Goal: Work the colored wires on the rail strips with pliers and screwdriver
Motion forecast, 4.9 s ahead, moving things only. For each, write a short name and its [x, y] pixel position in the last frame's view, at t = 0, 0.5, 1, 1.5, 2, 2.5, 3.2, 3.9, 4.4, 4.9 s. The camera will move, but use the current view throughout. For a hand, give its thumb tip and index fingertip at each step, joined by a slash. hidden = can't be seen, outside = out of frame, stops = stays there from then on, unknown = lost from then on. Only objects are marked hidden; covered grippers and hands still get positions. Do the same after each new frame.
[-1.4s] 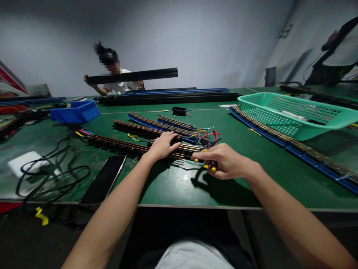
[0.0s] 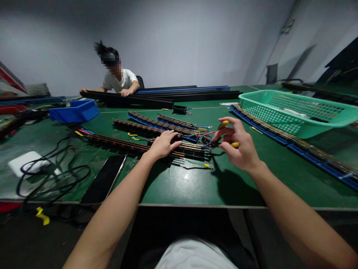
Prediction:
yellow-handled pliers: [220, 137] [212, 137] [202, 145] [189, 150] [199, 148] [207, 136] [220, 133] [202, 150] [211, 139] [217, 133]
right hand: [221, 144]/[219, 123] [209, 142]/[217, 127] [197, 146]/[195, 137] [195, 159]/[181, 158] [195, 150]/[190, 142] [203, 138]/[204, 130] [221, 134]/[223, 120] [209, 153]/[195, 149] [215, 145]/[207, 135] [218, 137]/[216, 127]

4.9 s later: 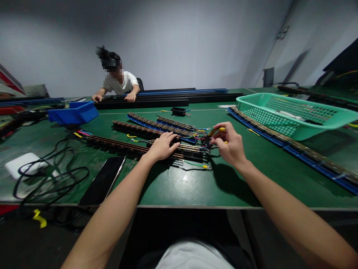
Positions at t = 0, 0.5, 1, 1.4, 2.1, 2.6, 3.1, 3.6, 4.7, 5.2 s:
yellow-handled pliers: [215, 135] [218, 133] [223, 133] [225, 132] [219, 137] [219, 132] [219, 137] [210, 145] [203, 151] [200, 153]
right hand: [216, 139]/[214, 129] [218, 137]/[221, 124] [226, 135]/[227, 123] [227, 136]/[228, 121] [220, 140]/[217, 125] [218, 136]/[224, 120] [231, 135]/[226, 119] [218, 136]/[211, 128] [207, 144]/[208, 137] [205, 162]/[198, 140]

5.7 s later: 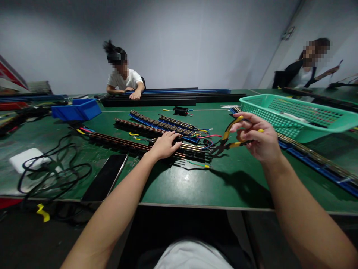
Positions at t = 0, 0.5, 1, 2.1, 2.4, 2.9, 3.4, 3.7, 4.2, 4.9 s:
yellow-handled pliers: [228, 138] [231, 137] [226, 136] [225, 138] [224, 141] [228, 135] [229, 134] [232, 133] [232, 128] [232, 129]
right hand: [241, 136]/[236, 117] [235, 138]/[232, 119] [222, 142]/[220, 126] [228, 147]/[217, 131] [227, 150]/[213, 135] [229, 137]/[225, 124] [230, 139]/[226, 120] [237, 132]/[236, 114] [232, 130]/[238, 112] [228, 129]/[236, 114]

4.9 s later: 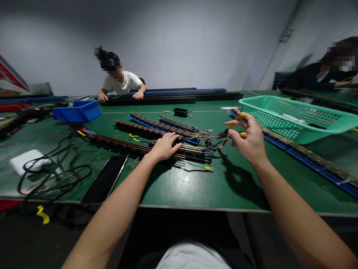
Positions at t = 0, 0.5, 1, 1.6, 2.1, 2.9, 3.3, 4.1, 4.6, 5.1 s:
yellow-handled pliers: [231, 130] [232, 130] [238, 128] [219, 136] [207, 151] [216, 138] [223, 133] [214, 132] [206, 141] [208, 137]
right hand: [227, 130]/[235, 116] [228, 128]/[234, 116] [240, 123]/[246, 114] [219, 139]/[217, 127] [212, 152]/[198, 148] [217, 144]/[211, 132] [223, 134]/[227, 120] [211, 132]/[218, 121] [210, 142]/[200, 135] [210, 142]/[204, 132]

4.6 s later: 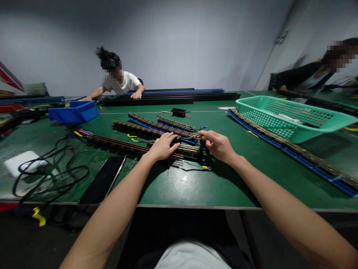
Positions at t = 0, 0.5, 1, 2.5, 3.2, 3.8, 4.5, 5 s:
yellow-handled pliers: [204, 140] [205, 137] [216, 130] [207, 148] [204, 153] [204, 151] [204, 150] [210, 142]
right hand: [208, 142]/[197, 135] [208, 142]/[202, 131] [216, 131]/[221, 119] [213, 139]/[209, 131] [206, 135]/[210, 140] [210, 141]/[209, 137] [212, 141]/[209, 133] [223, 135]/[221, 125]

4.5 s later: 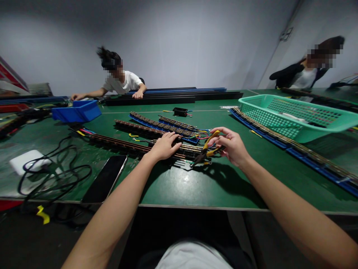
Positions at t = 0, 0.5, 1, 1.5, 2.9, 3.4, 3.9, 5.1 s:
yellow-handled pliers: [206, 149] [213, 141] [214, 140] [213, 140] [220, 139] [222, 133] [209, 139] [209, 139]
right hand: [215, 141]/[211, 133] [226, 135]/[224, 125] [226, 136]/[225, 124] [225, 137]/[223, 124] [231, 134]/[234, 122] [229, 135]/[237, 121] [209, 147]/[212, 133] [210, 145]/[210, 136]

